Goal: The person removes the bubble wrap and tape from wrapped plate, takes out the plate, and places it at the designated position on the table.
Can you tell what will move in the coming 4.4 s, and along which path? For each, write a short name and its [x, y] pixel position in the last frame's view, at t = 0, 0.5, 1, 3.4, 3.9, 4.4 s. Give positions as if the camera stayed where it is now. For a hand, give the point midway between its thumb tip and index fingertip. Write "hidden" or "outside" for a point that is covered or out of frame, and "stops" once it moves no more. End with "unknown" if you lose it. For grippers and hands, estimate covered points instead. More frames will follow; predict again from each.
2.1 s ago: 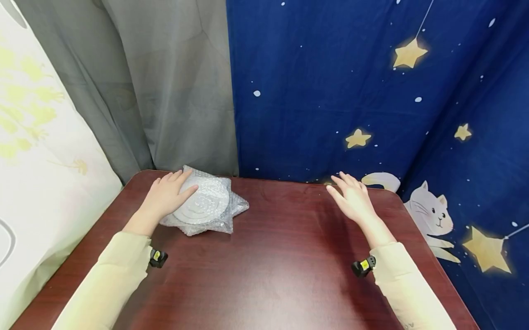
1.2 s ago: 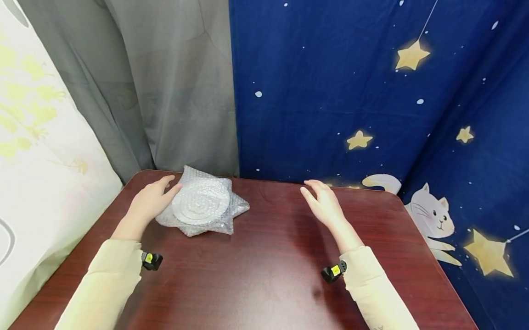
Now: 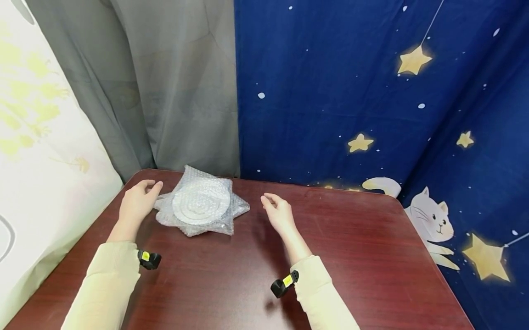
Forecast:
left hand: [150, 183] [151, 184] [156, 187] [162, 198] [166, 201] [170, 199]
right hand: [257, 196] [242, 201] [232, 206] [221, 211] [223, 212] [227, 211]

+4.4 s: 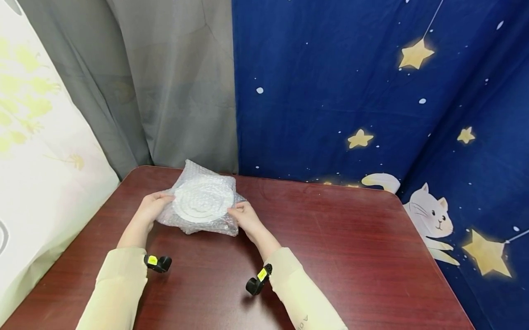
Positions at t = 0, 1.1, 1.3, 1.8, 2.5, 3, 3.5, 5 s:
white plate with blue rim: [203, 199] [222, 199] [225, 200] [238, 203] [262, 212] [274, 217] [282, 221] [284, 225]
bubble wrap sheet: [203, 200] [221, 199] [224, 200] [237, 204] [262, 213] [274, 218] [282, 222] [284, 226]
left hand: [168, 197] [185, 198] [189, 199] [202, 203] [226, 212] [240, 220] [249, 224] [253, 229]
right hand: [226, 209] [246, 207] [250, 209] [263, 211] [286, 222] [299, 229] [307, 233] [308, 236]

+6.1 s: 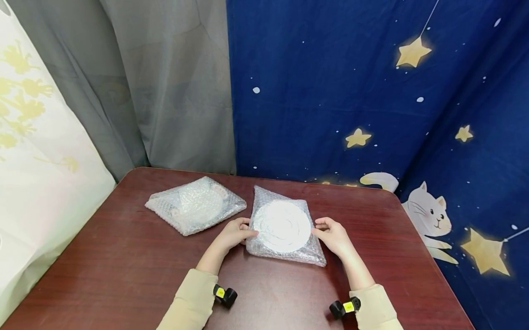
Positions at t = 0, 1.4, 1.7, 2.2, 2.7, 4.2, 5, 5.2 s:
right hand: [309, 227] [256, 211] [252, 215] [251, 221] [251, 223] [254, 225] [258, 220] [261, 222]

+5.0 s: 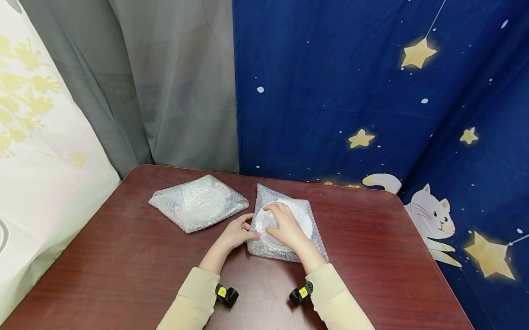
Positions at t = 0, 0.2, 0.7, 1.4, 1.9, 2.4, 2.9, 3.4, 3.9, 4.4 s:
bubble wrap sheet: [283, 226] [283, 226] [284, 226] [284, 227] [285, 226] [287, 226] [289, 225] [292, 226] [293, 222] [292, 216]
right hand: [260, 219] [263, 221] [270, 224] [281, 223] [290, 219] [306, 216] [323, 216] [333, 213] [336, 214] [336, 218]

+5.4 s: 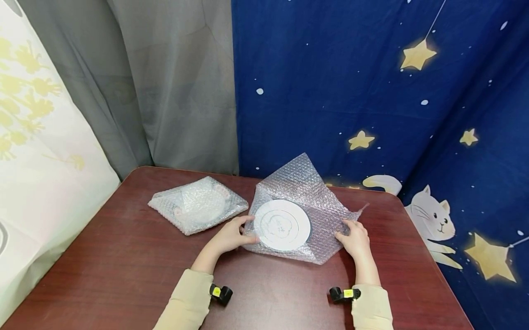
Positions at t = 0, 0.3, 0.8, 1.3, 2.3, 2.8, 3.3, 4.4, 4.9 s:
left hand: [252, 229] [251, 227] [245, 221] [236, 212] [232, 214] [233, 216] [234, 232] unknown
right hand: [336, 228] [336, 229] [336, 230] [341, 229] [317, 236] [306, 243] [305, 248] [305, 234] [305, 229]

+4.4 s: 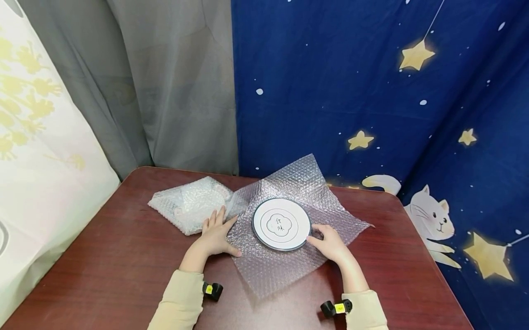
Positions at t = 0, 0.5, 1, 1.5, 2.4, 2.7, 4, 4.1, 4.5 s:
white plate with blue rim: [282, 224] [281, 223] [281, 224] [280, 225] [280, 224] [280, 224] [316, 200] [321, 199] [335, 196]
right hand: [305, 234] [305, 229] [302, 232] [300, 235] [299, 236] [300, 235] [335, 218] [339, 217] [351, 216]

